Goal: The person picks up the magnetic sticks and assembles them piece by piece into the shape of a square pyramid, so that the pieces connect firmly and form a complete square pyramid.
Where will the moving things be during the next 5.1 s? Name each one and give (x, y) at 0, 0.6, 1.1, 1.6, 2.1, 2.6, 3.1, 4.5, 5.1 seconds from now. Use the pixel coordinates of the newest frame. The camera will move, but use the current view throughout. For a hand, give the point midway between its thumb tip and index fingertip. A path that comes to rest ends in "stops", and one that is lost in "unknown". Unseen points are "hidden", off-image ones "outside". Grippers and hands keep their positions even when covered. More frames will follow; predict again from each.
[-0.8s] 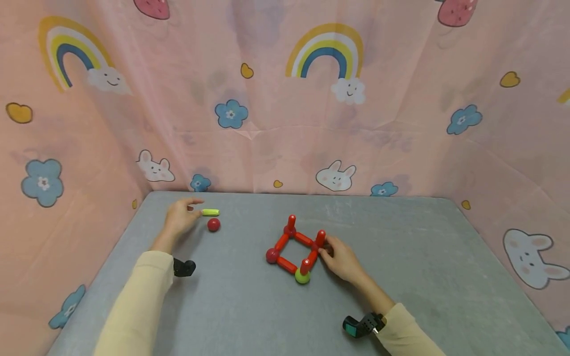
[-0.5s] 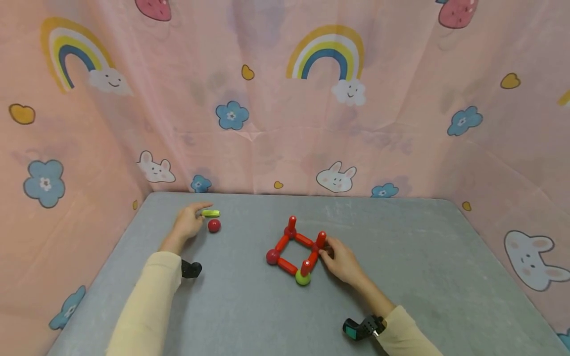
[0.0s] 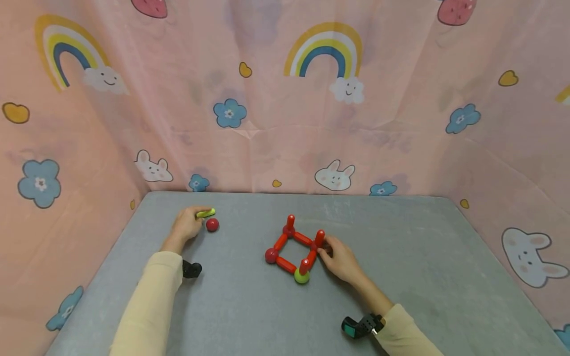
lime green magnetic stick: (207, 213) (204, 216) (204, 209) (218, 205) (236, 218) (261, 235) (271, 243) (272, 245) (273, 251)
left hand: (215, 213) (214, 216) (213, 208) (228, 206) (248, 219) (271, 236) (280, 244) (281, 251) (283, 260)
right hand: (326, 246) (326, 246) (325, 245) (326, 245) (326, 245) (325, 245) (325, 245) (324, 261) (319, 261)

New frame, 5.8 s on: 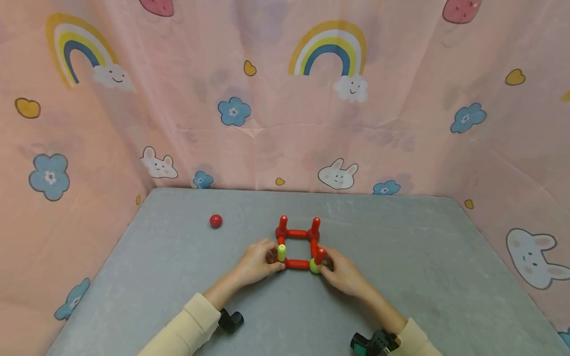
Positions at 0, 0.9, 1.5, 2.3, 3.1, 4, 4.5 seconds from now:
left hand: (291, 262) (293, 252) (298, 248) (300, 246) (284, 224) (296, 223) (300, 228)
right hand: (326, 256) (324, 252) (319, 247) (315, 247) (329, 226) (322, 225) (316, 230)

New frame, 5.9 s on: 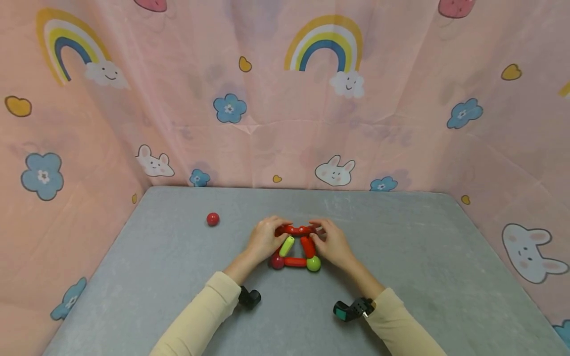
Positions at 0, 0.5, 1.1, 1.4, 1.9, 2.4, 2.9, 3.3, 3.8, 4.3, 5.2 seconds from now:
red magnetic ball: (213, 219) (213, 219) (213, 219) (213, 219) (213, 219) (213, 219) (213, 219) (224, 218) (251, 220) (278, 224) (295, 230)
left hand: (298, 228) (297, 229) (292, 229) (276, 220) (238, 206) (225, 212) (225, 216) (236, 217) (262, 219) (289, 223) (306, 228)

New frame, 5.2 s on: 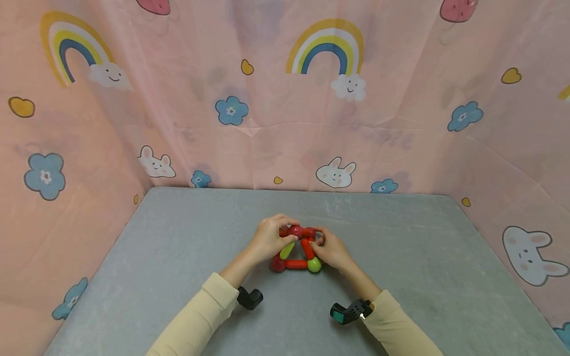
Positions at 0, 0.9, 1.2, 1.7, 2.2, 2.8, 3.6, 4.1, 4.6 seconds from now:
left hand: (307, 230) (307, 233) (307, 234) (306, 232) (307, 234) (307, 235) (306, 234) (291, 244) (287, 255)
right hand: (319, 236) (319, 237) (320, 237) (320, 237) (319, 236) (319, 236) (317, 235) (320, 246) (320, 254)

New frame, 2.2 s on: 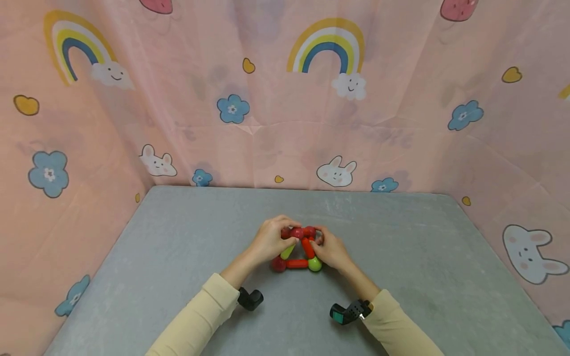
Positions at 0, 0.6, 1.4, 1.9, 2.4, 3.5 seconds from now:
lime green magnetic stick: (288, 250) (288, 250) (288, 250) (288, 250) (288, 250) (292, 235)
red magnetic ball: (297, 233) (298, 233) (297, 233) (297, 234) (297, 234) (302, 220)
red magnetic stick-and-ball frame: (296, 249) (296, 249) (296, 249) (296, 249) (295, 249) (300, 236)
left hand: (307, 232) (307, 233) (307, 232) (291, 242) (288, 253) (292, 239)
right hand: (320, 235) (320, 234) (317, 233) (321, 244) (321, 252) (325, 241)

